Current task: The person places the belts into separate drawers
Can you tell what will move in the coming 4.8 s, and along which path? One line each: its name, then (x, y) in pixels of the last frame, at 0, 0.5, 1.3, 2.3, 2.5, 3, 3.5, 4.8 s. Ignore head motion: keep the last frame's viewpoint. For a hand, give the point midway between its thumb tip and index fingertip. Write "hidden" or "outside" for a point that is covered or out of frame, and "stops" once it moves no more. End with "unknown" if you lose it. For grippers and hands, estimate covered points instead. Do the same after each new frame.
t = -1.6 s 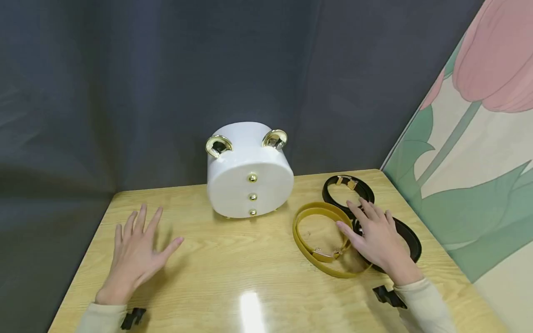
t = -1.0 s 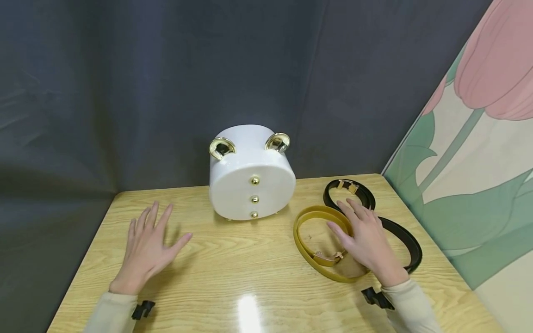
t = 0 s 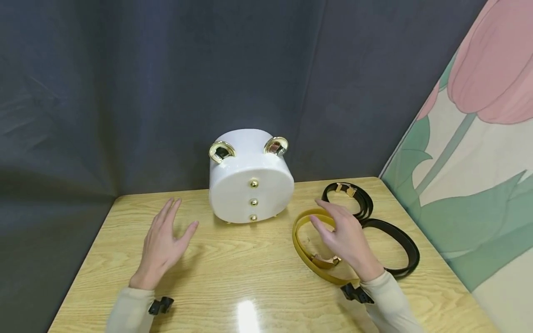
white top drawer with gold knob: (252, 179) (252, 179) (252, 179) (252, 181) (252, 181) (251, 183) (253, 186) (254, 194)
left hand: (194, 210) (200, 207) (208, 198) (215, 192) stops
right hand: (319, 209) (305, 206) (277, 198) (257, 186) (256, 185) (256, 190) (258, 195) (259, 211)

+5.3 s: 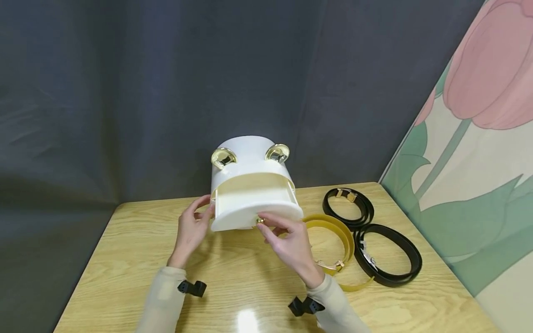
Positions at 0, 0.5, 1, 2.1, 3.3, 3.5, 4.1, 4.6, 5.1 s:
right hand: (263, 223) (264, 229) (265, 235) (267, 235) (308, 247) (311, 252) (321, 263) (324, 270) (326, 273)

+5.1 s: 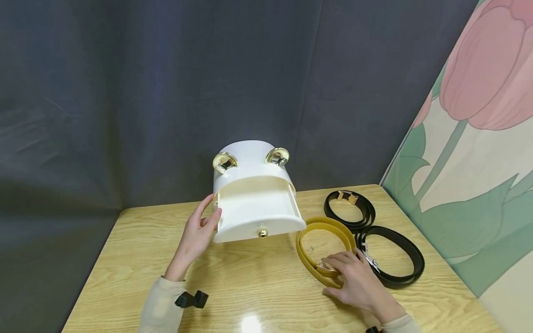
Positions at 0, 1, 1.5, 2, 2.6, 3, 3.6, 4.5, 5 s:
coiled mustard yellow belt: (326, 251) (324, 246) (323, 242) (325, 246) (325, 247) (325, 246) (325, 242) (332, 237) (338, 229)
right hand: (328, 275) (324, 277) (317, 269) (323, 269) (337, 273) (336, 270) (335, 261) (340, 252) (344, 244)

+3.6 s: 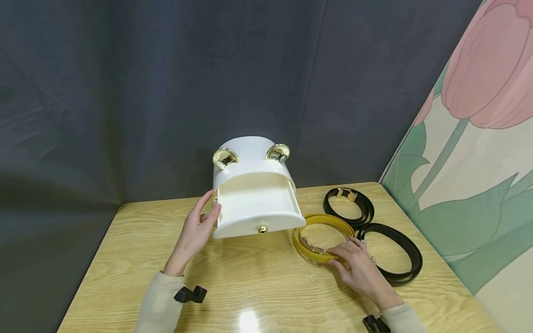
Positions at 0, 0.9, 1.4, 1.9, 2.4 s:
coiled mustard yellow belt: (324, 239) (331, 234) (337, 226) (340, 217) (339, 207)
right hand: (333, 258) (339, 249) (343, 242) (349, 234) (350, 225)

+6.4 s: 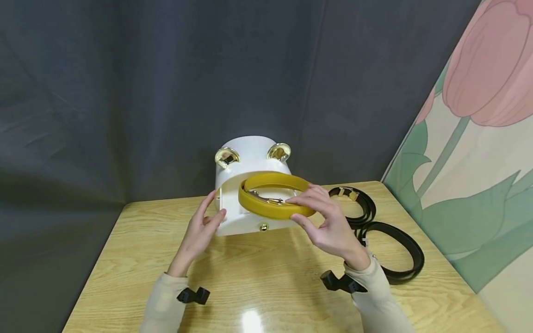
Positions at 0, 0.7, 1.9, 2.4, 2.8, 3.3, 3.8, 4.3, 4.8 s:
coiled mustard yellow belt: (278, 195) (262, 196) (259, 191) stops
right hand: (295, 211) (279, 208) (275, 201) (276, 203) (278, 204) (282, 204) (296, 192) (297, 192) (292, 198)

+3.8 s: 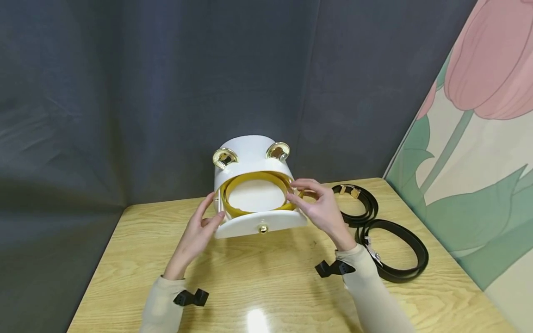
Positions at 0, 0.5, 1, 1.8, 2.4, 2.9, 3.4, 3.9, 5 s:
right hand: (296, 192) (297, 191) (292, 198) (288, 205) (290, 207) (284, 204) (282, 204) (283, 205) (282, 210)

